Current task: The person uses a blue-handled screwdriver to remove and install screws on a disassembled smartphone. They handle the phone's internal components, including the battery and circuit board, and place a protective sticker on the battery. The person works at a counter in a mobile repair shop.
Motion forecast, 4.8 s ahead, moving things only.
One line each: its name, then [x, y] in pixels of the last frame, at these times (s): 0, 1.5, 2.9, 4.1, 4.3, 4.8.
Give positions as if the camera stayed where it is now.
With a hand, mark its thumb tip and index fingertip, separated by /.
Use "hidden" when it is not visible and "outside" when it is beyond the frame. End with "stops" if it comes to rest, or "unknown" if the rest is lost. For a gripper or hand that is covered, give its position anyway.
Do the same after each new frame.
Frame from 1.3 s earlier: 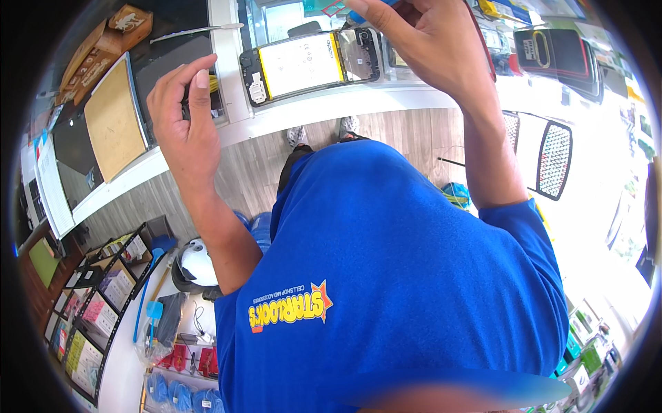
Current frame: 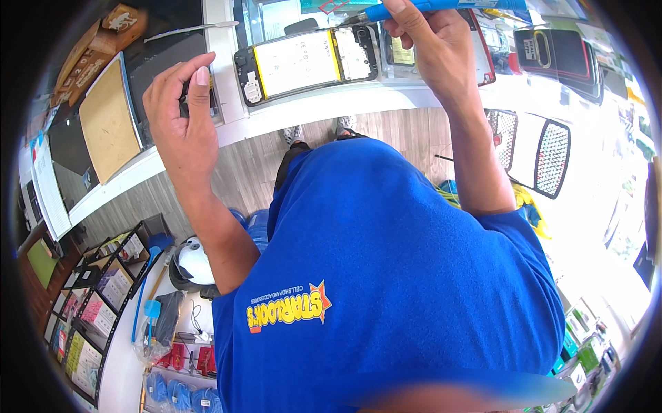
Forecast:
blue-handled screwdriver: [429, 4] [359, 10] outside [529, 43] [513, 26] [521, 26]
opened smartphone with exposed battery: [305, 64] [305, 64] [305, 64] [341, 50] stops
left hand: [204, 71]/[211, 59] [207, 69]/[211, 58] [212, 69]/[214, 59] [278, 96]/[257, 40] [276, 94]/[253, 41] [281, 92]/[253, 44]
right hand: outside/[383, 12] outside/[374, 10] outside/[371, 11] [493, 24]/[490, 23] [483, 14]/[482, 21] [490, 10]/[488, 17]

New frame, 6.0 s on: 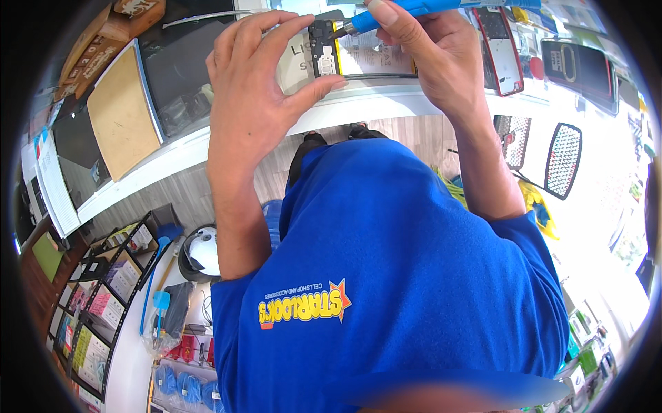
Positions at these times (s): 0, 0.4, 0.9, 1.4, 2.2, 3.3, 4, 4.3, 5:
blue-handled screwdriver: [424, 5] [423, 6] [403, 9] [353, 5] [342, 0] [559, 60] [426, 2] [431, 4] [432, 4]
opened smartphone with exposed battery: [370, 50] [369, 50] [370, 51] [363, 54] [380, 48] [385, 47] [375, 49] stops
left hand: [330, 81]/[313, 23] [330, 81]/[317, 23] [330, 81]/[314, 22] [331, 78]/[310, 21] [341, 79]/[311, 21] [319, 89]/[296, 23] [339, 85]/[313, 22] [337, 83]/[319, 20] [336, 83]/[318, 21]
right hand: [375, 2]/[371, 7] [377, 6]/[373, 12] [360, 15]/[360, 15] [322, 14]/[344, 18] outside [529, 41]/[527, 40] outside/[370, 10] outside/[380, 10] [381, 1]/[375, 9]

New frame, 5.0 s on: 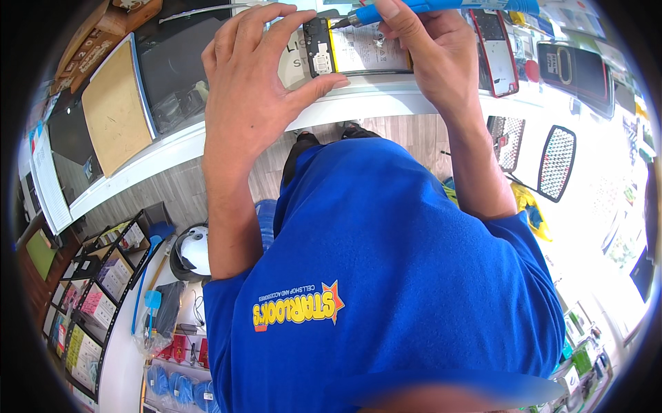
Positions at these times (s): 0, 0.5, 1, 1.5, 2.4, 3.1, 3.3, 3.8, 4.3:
blue-handled screwdriver: [429, 4] outside outside [460, 3] [450, 22] [451, 28] [451, 30] [437, 26] [437, 28]
opened smartphone with exposed battery: [368, 46] [368, 46] [371, 45] [373, 47] [372, 54] [369, 53] [370, 55] [368, 64] [373, 58]
left hand: [331, 81]/[315, 18] [334, 80]/[316, 18] [335, 80]/[317, 18] [335, 85]/[313, 21] [328, 91]/[314, 33] [321, 100]/[317, 38] [309, 95]/[314, 46] [312, 91]/[307, 44] [330, 102]/[310, 29]
right hand: outside/[372, 8] [358, 1]/[368, 2] [362, 0]/outside outside [437, 17]/[421, 3] [464, 30]/[438, 14] [466, 29]/[436, 11] [445, 29]/[421, 12] [454, 32]/[426, 14]

